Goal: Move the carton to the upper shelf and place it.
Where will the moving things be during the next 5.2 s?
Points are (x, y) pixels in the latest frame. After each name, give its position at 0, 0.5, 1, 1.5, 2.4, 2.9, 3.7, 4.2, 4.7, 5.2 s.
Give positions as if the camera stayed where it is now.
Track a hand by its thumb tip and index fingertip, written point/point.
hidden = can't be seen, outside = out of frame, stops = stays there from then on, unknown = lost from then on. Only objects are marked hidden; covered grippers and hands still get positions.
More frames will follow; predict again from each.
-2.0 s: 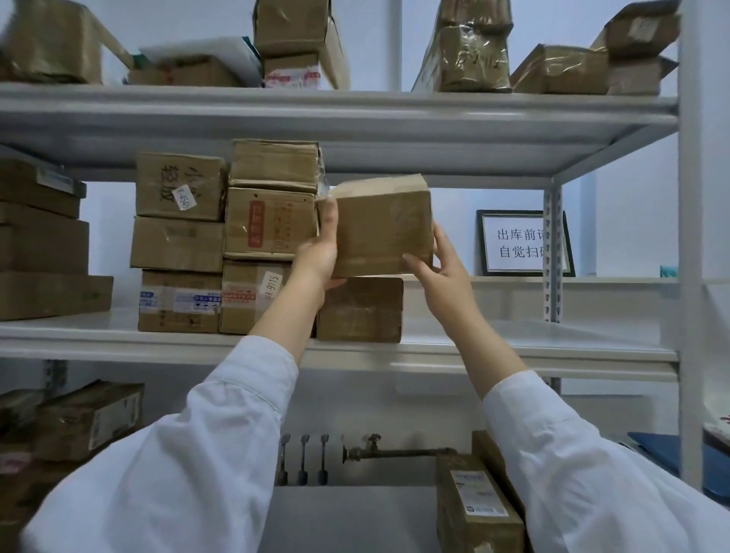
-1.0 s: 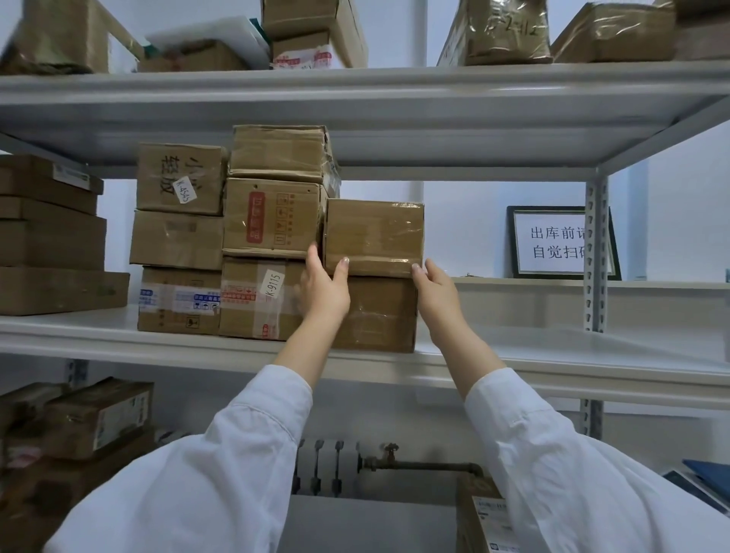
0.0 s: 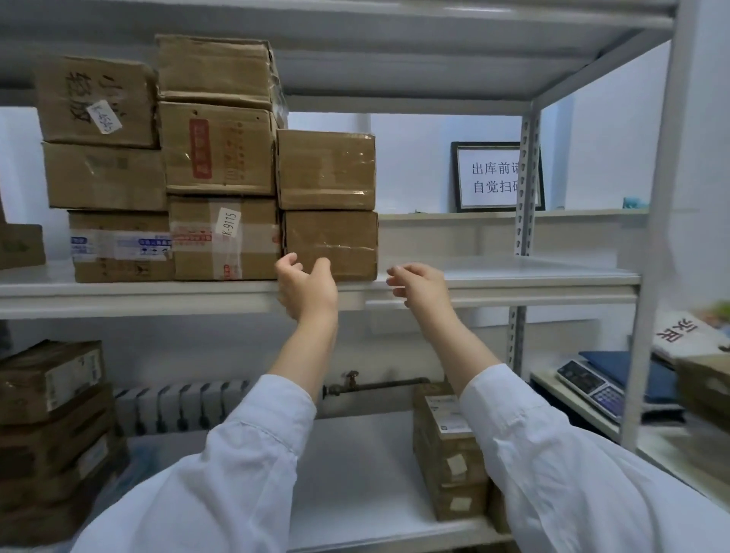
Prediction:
medium carton with white labels: (447, 439) (447, 439) (447, 439) (480, 386) (421, 395) (417, 397) (418, 419) (442, 414) (460, 441) (416, 503)
small carton with 181 sticker: (454, 497) (454, 497) (454, 497) (454, 497) (448, 460) (437, 458) (437, 460) (447, 413) (433, 392) (417, 420)
left hand: (319, 260)/(294, 255) (381, 351)/(386, 350) (417, 397)/(425, 394) (445, 418)/(435, 440) (397, 431)/(401, 446) (391, 437)/(397, 448) (368, 456)/(390, 466) (373, 464)/(361, 446) (392, 443)/(351, 453) (342, 490)/(305, 458)
right hand: (394, 267)/(385, 273) (433, 360)/(427, 366) (449, 393)/(452, 388) (443, 408)/(458, 398) (443, 448)/(461, 448) (433, 446)/(445, 447) (424, 449)/(442, 463) (438, 426)/(463, 413) (428, 429)/(455, 384) (419, 467)/(450, 403)

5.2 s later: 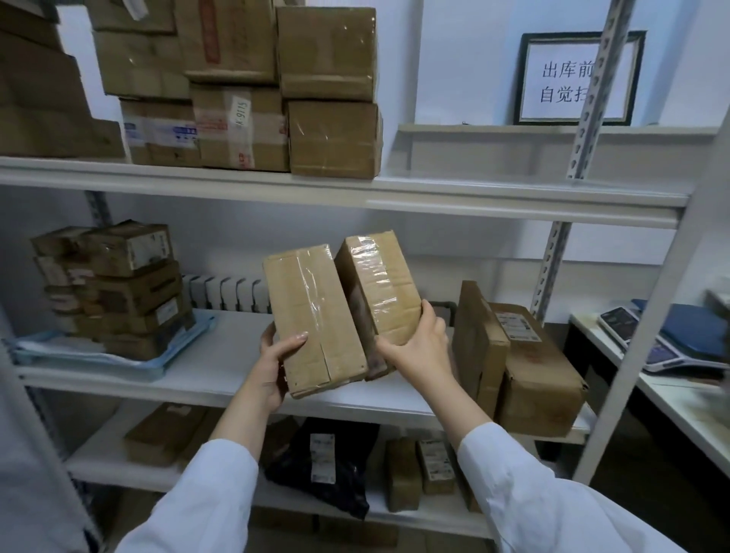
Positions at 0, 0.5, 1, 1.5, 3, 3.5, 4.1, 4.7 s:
medium carton with white labels: (315, 320) (297, 257) (314, 156) (294, 45) outside outside outside outside
small carton with 181 sticker: (379, 299) (371, 229) (406, 125) outside outside outside outside outside
left hand: (306, 338)/(293, 319) (287, 282)/(277, 260) (308, 200)/(260, 162) (275, 90)/(251, 87) outside outside outside outside
right hand: (375, 336)/(422, 296) (361, 291)/(422, 240) (375, 204)/(445, 162) (412, 99)/(472, 66) outside outside outside outside

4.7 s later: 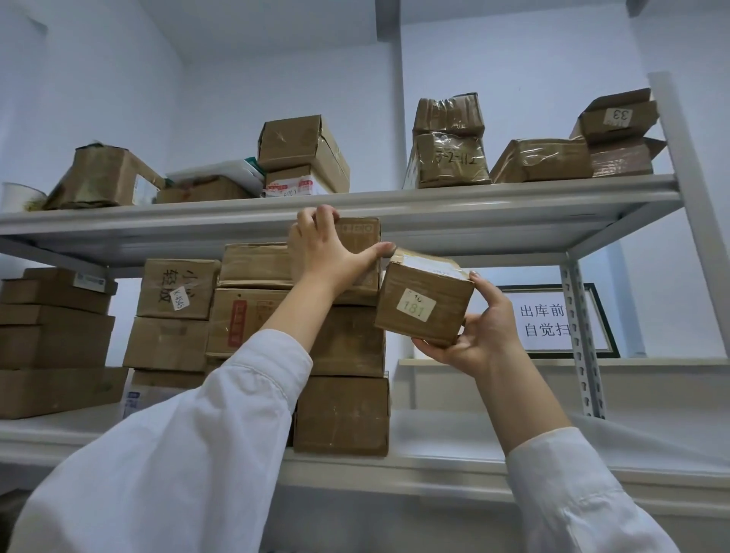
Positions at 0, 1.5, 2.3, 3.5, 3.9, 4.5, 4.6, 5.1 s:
medium carton with white labels: (348, 260) (330, 274) stops
small carton with 181 sticker: (424, 298) (428, 324) (433, 344) (432, 421) (434, 425) (426, 424) stops
left hand: (387, 240)/(333, 214) (360, 286)/(308, 255) (368, 312)/(374, 293) (419, 468)/(425, 391) (422, 448)/(423, 385) (441, 491)/(432, 464) (441, 492)/(437, 476) outside
right hand: (460, 273)/(432, 296) (460, 303)/(433, 327) (461, 324)/(441, 343) (461, 385)/(445, 418) (458, 425)/(444, 425) (504, 502)/(491, 500) (504, 510)/(493, 509) outside

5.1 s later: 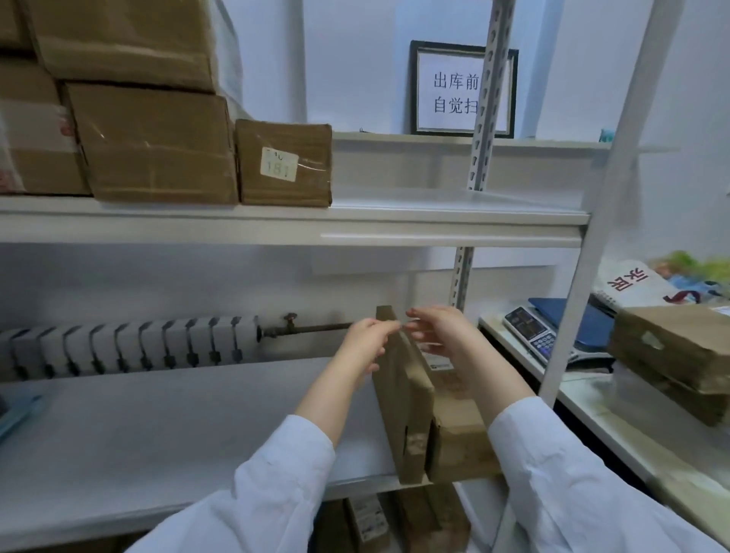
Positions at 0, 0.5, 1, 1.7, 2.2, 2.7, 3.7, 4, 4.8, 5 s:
small carton with 181 sticker: (284, 163) (284, 163) (284, 163) (284, 163) (284, 163) (284, 163) (284, 163) (297, 162) (298, 149) (287, 114)
flat cardboard box: (403, 393) (414, 387) (389, 387) (285, 369) (266, 349) (242, 226) (357, 148) (374, 152) (424, 135) (432, 125)
left hand: (400, 321)/(396, 328) (445, 376)/(403, 369) (372, 355)/(352, 343) (202, 282)/(186, 271) (120, 238)/(148, 237) (145, 206)/(102, 164) (276, 182)/(260, 154) (351, 174)/(264, 128) (347, 161)/(266, 89) (340, 120)/(248, 52)
right hand: (411, 309)/(404, 314) (431, 347)/(426, 350) (406, 349)/(395, 348) (351, 302)/(413, 299) (403, 218)/(421, 248) (386, 181)/(453, 168) (440, 184)/(429, 176) (449, 187)/(445, 184) (485, 169)/(464, 165) (473, 162)/(449, 169)

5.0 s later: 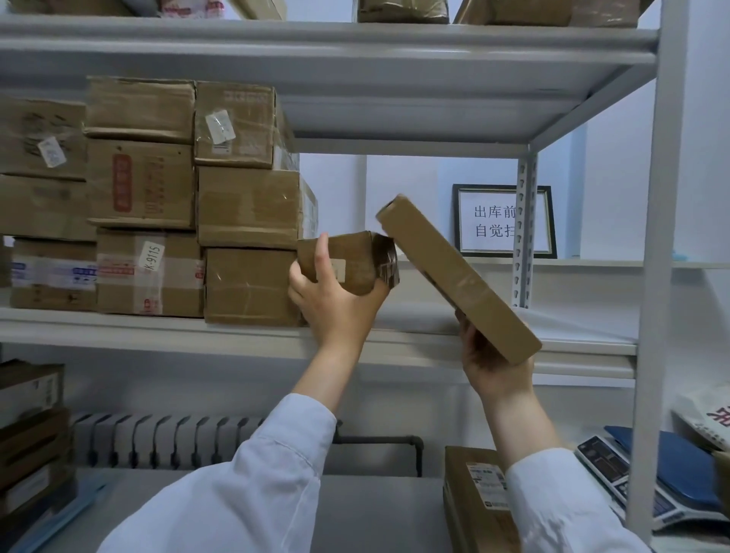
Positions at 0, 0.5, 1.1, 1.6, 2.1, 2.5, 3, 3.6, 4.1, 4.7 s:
small carton with 181 sticker: (349, 265) (327, 190) (335, 219) (348, 265) (347, 272) stops
flat cardboard box: (459, 279) (457, 285) (411, 311) (402, 320) (393, 321) (391, 321) (380, 321) stops
long carton with red characters: (479, 499) (479, 499) (479, 499) (479, 499) (479, 499) (479, 499) (479, 499) (479, 499) (528, 531) (519, 537)
left hand: (387, 272)/(326, 231) (368, 242)/(294, 202) (366, 250)/(310, 192) (384, 284)/(337, 230) (374, 286)/(317, 251) (358, 275)/(312, 259) (345, 302)/(323, 282) (420, 418)/(424, 419) (484, 526)/(462, 541) (497, 529)/(477, 526)
right hand: (500, 301)/(481, 305) (501, 315)/(494, 314) (489, 284)/(464, 294) (473, 296)/(451, 317) (470, 292)/(449, 312) (470, 309)/(456, 311) (482, 348)/(465, 352) (477, 409)/(468, 409) (531, 513)/(564, 529) (515, 524)/(537, 535)

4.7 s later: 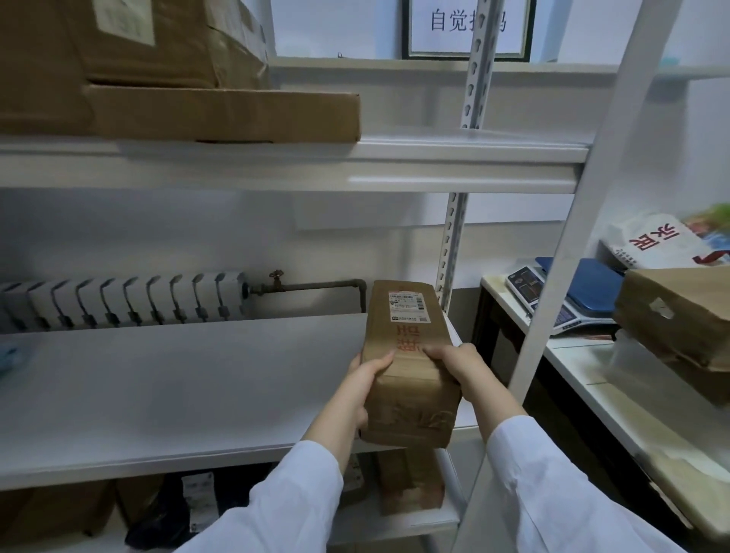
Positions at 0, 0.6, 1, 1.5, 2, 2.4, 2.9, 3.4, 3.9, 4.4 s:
small carton with 181 sticker: (171, 43) (171, 43) (171, 43) (171, 43) (171, 43) (171, 43) (171, 43) (171, 43) (171, 43) (161, 26)
long carton with red characters: (408, 363) (218, 419) outside hidden hidden hidden hidden hidden hidden hidden
left hand: (400, 354)/(384, 352) (250, 335)/(252, 332) (131, 331)/(158, 342) (55, 294)/(70, 321) outside/(13, 258) outside outside unknown
right hand: (422, 347)/(444, 352) (335, 339)/(353, 349) (317, 304)/(371, 317) (400, 252)/(474, 276) (442, 215)/(532, 247) (437, 65)/(599, 123) unknown

